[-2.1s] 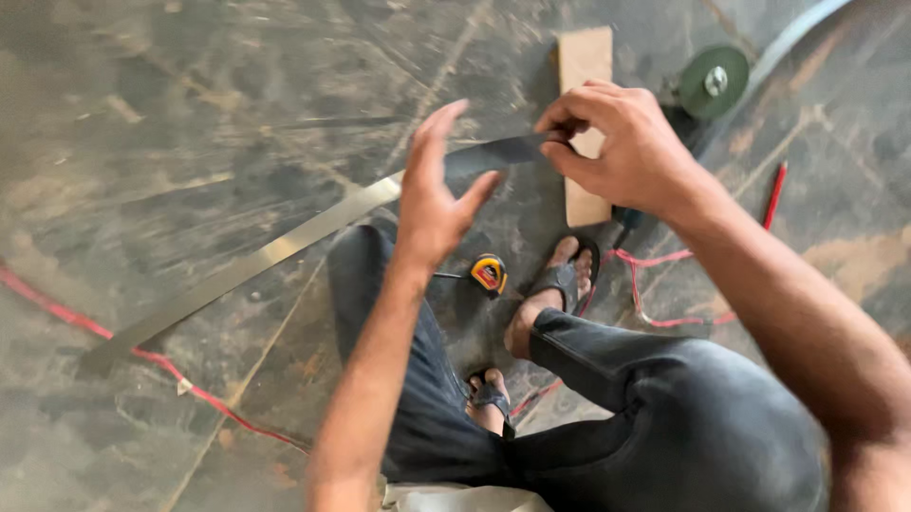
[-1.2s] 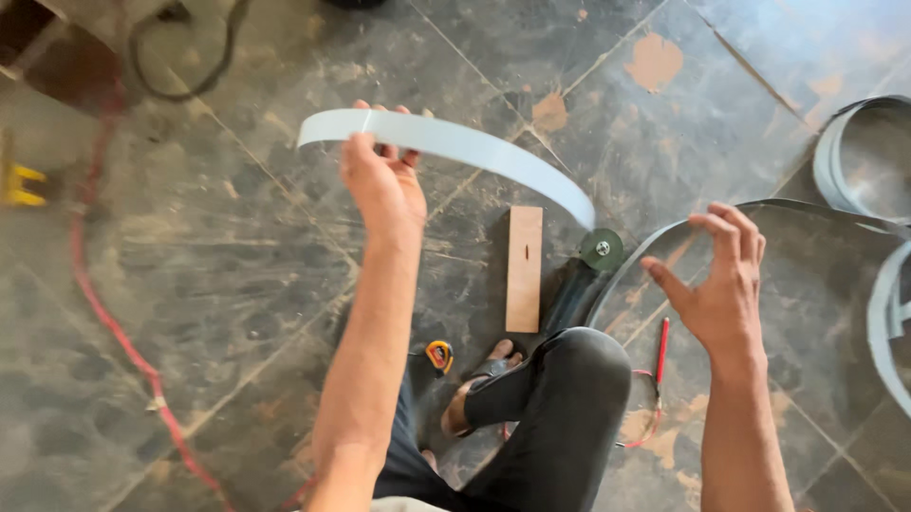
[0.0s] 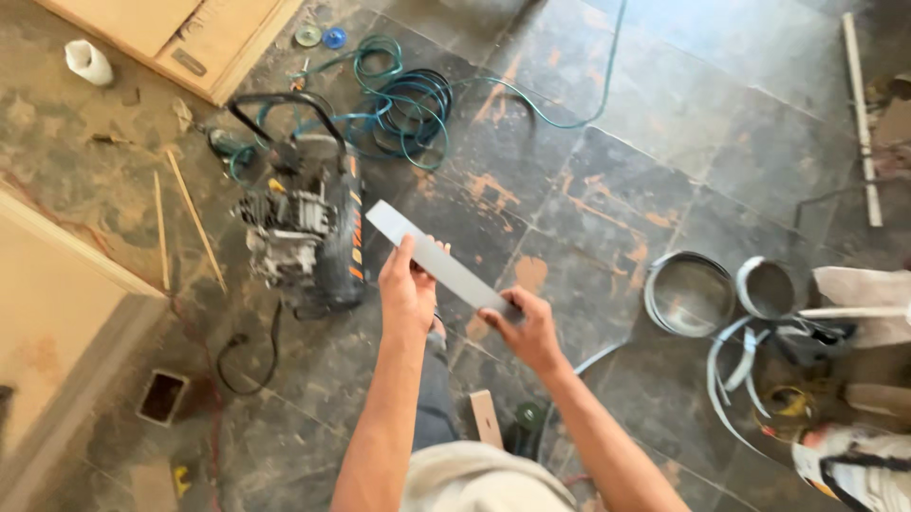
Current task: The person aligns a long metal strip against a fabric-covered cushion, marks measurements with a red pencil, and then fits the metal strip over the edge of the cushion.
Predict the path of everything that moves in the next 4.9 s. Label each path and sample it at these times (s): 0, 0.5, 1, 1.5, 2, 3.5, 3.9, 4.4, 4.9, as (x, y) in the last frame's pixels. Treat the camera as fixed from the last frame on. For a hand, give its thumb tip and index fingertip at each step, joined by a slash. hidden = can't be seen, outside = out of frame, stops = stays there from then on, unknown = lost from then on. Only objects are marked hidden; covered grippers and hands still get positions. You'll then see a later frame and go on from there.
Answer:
long grey metal strip: (427, 253) outside outside outside outside outside outside outside outside
left hand: (405, 240)/(416, 234) outside outside outside unknown
right hand: (481, 312)/(497, 302) outside outside outside outside outside outside outside outside

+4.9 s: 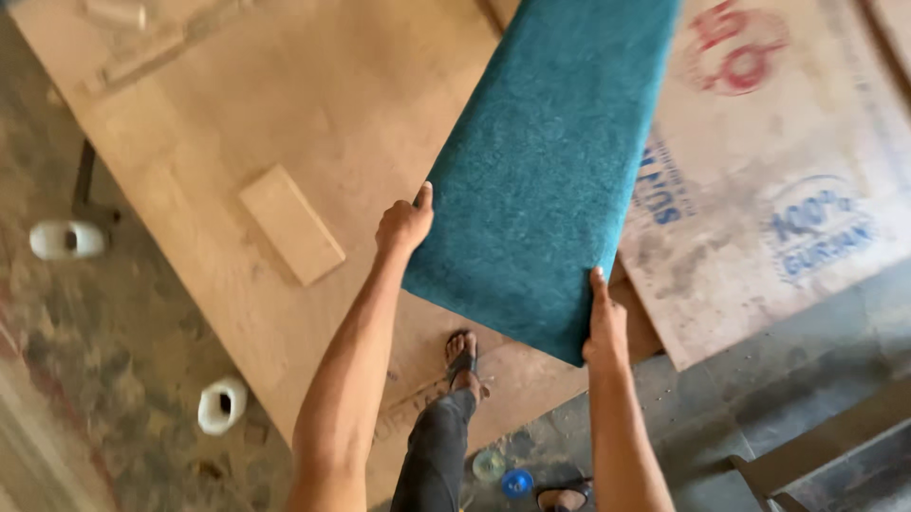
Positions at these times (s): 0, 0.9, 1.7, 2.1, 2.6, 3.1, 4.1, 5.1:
teal fabric cushion panel: (551, 149) outside stops
small rectangular plywood piece: (292, 223) (292, 223) (301, 231) (276, 232) (279, 241) (264, 275) stops
right hand: (601, 272)/(590, 284) (411, 242)/(417, 249) (504, 302)/(508, 299) (516, 313)/(518, 312) (553, 342)/(559, 332) (525, 333)/(526, 324) outside outside

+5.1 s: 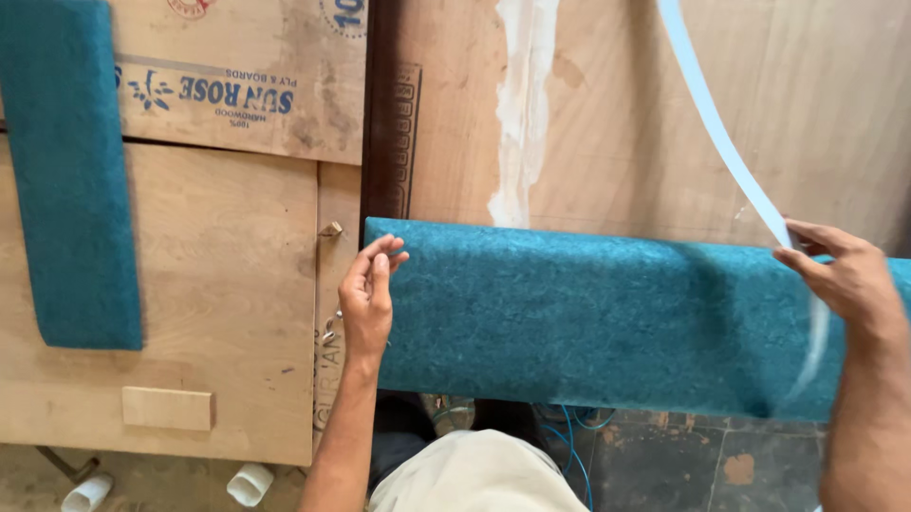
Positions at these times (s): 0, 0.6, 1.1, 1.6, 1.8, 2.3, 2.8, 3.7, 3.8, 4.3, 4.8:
long grey metal strip: hidden (633, 225) (606, 213) (610, 212) (614, 213) (614, 213) (614, 213) (614, 213) (614, 213) (592, 210) (594, 218)
long teal fabric cushion panel: (655, 324) (655, 324) (655, 324) (655, 324) (655, 324) (618, 318) (614, 348) (617, 338) (622, 339) (608, 336) (608, 336)
left hand: (382, 256)/(394, 240) (397, 201)/(401, 184) (449, 204)/(427, 186) (447, 211)/(426, 194) (447, 219)/(429, 213) (447, 219)/(433, 210) (368, 237)/(352, 229) (363, 315)/(353, 328) (365, 319)/(354, 330) (465, 229)/(436, 198) (477, 224)/(438, 196)
right hand: (779, 256)/(793, 231) (780, 261)/(774, 233) (733, 227)/(729, 191) (693, 235)/(697, 239) (687, 236)/(695, 241) (680, 241)/(690, 236) (687, 269)/(708, 249) (660, 290)/(679, 262) (662, 292)/(682, 264) (629, 226)/(631, 200) (628, 230)/(626, 212)

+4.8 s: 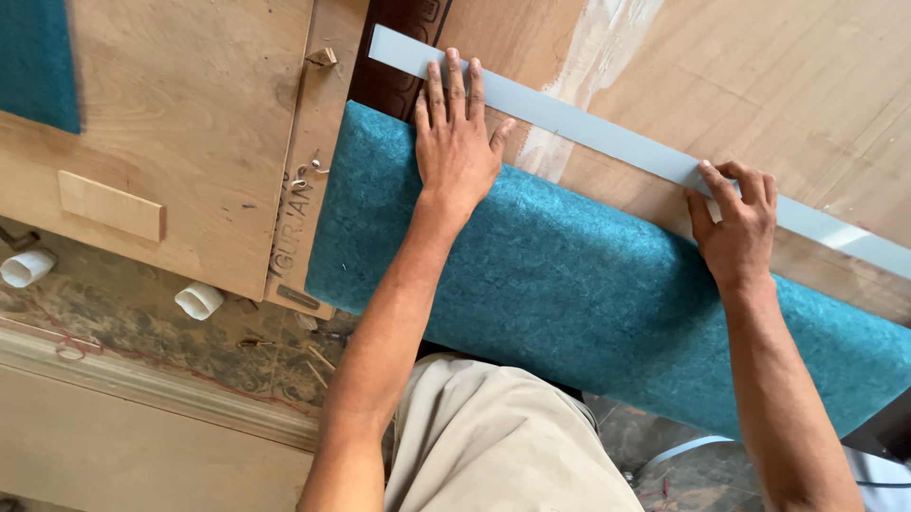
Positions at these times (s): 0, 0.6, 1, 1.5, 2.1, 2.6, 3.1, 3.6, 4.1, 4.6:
long grey metal strip: (652, 156) (658, 170) (656, 172) (656, 174) (651, 171) (647, 180) (669, 190) (673, 197) (686, 202) (669, 190)
left hand: (512, 120)/(474, 61) (504, 119)/(468, 62) (497, 121)/(468, 68) (494, 128)/(467, 75) (493, 128)/(466, 78) (489, 129)/(461, 91) (491, 129)/(464, 95) (481, 127)/(449, 94) (480, 132)/(450, 103) (485, 126)/(451, 83)
right hand: (693, 191)/(703, 169) (689, 195)/(701, 170) (689, 196)/(702, 171) (687, 197)/(701, 176) (686, 196)/(700, 176) (682, 203)/(695, 183) (715, 212)/(749, 184) (760, 234)/(814, 238) (762, 244)/(808, 245) (772, 246)/(814, 239)

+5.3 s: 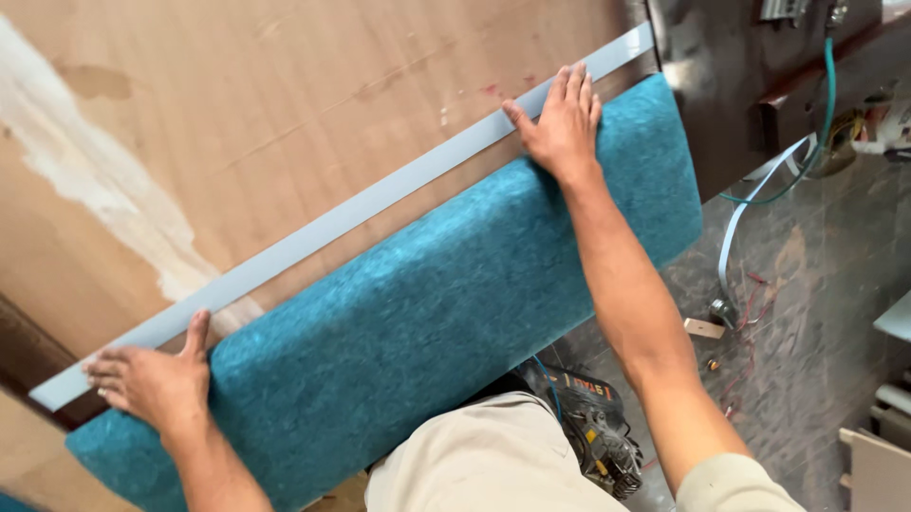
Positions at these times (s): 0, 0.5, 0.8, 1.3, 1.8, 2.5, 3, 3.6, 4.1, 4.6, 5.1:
long grey metal strip: (391, 189) (412, 175) (421, 168) (401, 179) (405, 176) (508, 115) (524, 95) (515, 103) (415, 171) (371, 196) (354, 202)
left hand: (209, 315)/(96, 354) (203, 320)/(88, 359) (261, 259)/(176, 255) (494, 141)/(492, 91) (490, 140)/(478, 105) (629, 67)/(634, 22) (629, 65)/(636, 22) (625, 73)/(631, 40) (593, 109)/(589, 86) (210, 277)/(105, 340) (201, 292)/(84, 352)
right hand: (505, 107)/(567, 68) (566, 59)/(622, 34) (583, 53)/(630, 22) (621, 229)/(637, 207) (662, 253)/(673, 232) (673, 83)/(670, 72) (664, 79)/(660, 70) (663, 79)/(660, 69) (605, 91)/(618, 60) (563, 90)/(614, 49) (567, 86)/(618, 46)

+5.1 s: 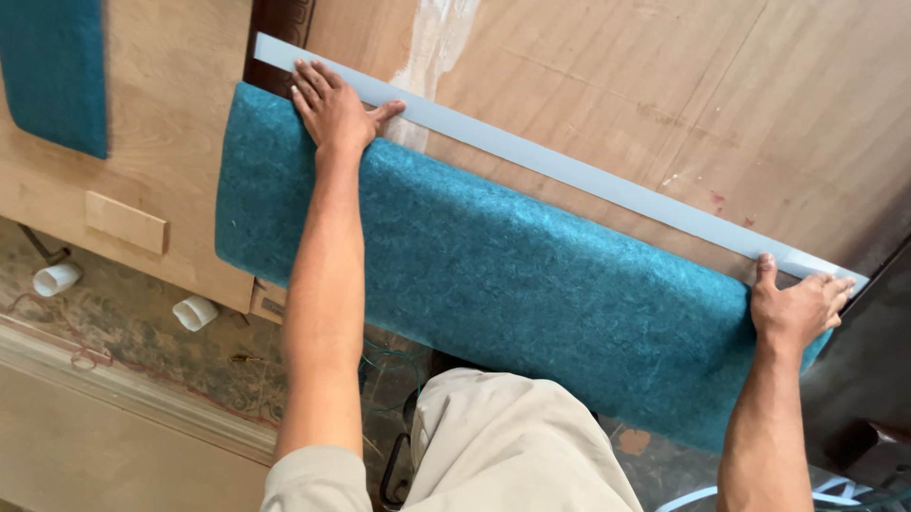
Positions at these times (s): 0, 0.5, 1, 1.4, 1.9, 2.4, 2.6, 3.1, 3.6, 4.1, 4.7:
long grey metal strip: (548, 165) (523, 158) (541, 169) (556, 168) (546, 168) (560, 181) (550, 179) (561, 173) (613, 93) (629, 76) (629, 76)
left hand: (403, 107)/(308, 60) (397, 116)/(311, 69) (387, 116)/(300, 68) (397, 115)/(322, 67) (392, 123)/(401, 88) (389, 119)/(396, 93) (390, 119)/(396, 90) (396, 128)/(400, 85) (402, 36)/(410, 8) (550, 111)/(563, 43) (651, 343)/(680, 324)
right hand: (761, 258)/(827, 275) (769, 265)/(831, 284) (771, 262)/(836, 278) (757, 268)/(823, 261) (738, 259)/(754, 235) (725, 262)/(741, 241) (718, 264)/(740, 244) (737, 259)/(768, 241) (794, 180)/(836, 160) (794, 200)/(843, 194) (769, 455)/(788, 456)

